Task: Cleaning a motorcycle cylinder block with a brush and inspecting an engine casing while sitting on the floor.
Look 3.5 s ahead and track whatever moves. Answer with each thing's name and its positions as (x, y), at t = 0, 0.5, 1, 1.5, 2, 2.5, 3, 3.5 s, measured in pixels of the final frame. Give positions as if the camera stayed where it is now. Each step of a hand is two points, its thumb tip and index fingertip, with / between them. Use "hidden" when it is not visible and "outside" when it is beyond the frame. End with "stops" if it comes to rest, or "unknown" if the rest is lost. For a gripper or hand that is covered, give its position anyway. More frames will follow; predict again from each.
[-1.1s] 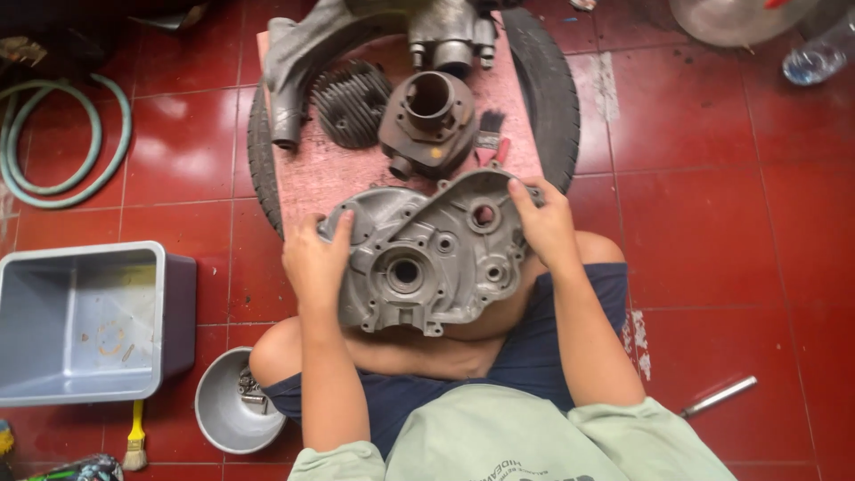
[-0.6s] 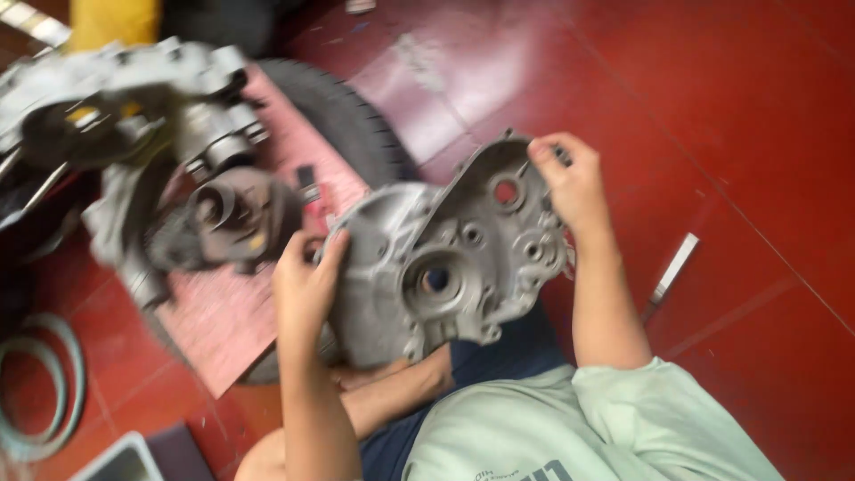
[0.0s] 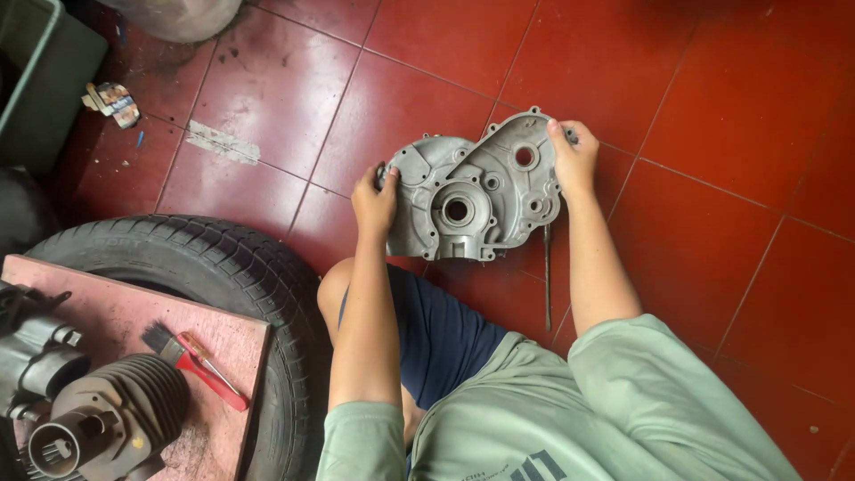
silver engine casing half: (472, 194) (465, 193) (464, 196) (588, 294) stops
rusty brown finned cylinder block: (110, 421) (110, 421) (110, 421) (110, 421) (110, 421) (294, 204) (269, 206) (286, 156)
left hand: (395, 170)/(383, 164) (402, 184)/(385, 176) (403, 188)/(385, 184) (437, 198)/(430, 178) (283, 218)/(258, 221) (292, 210)/(277, 228) (326, 228)/(218, 242) (298, 166)/(267, 176)
right hand: (548, 122)/(552, 128) (534, 130)/(538, 134) (531, 131)/(536, 135) (589, 159)/(620, 166) (333, 139)/(359, 130) (303, 189)/(313, 158) (320, 174)/(298, 139) (328, 127)/(324, 106)

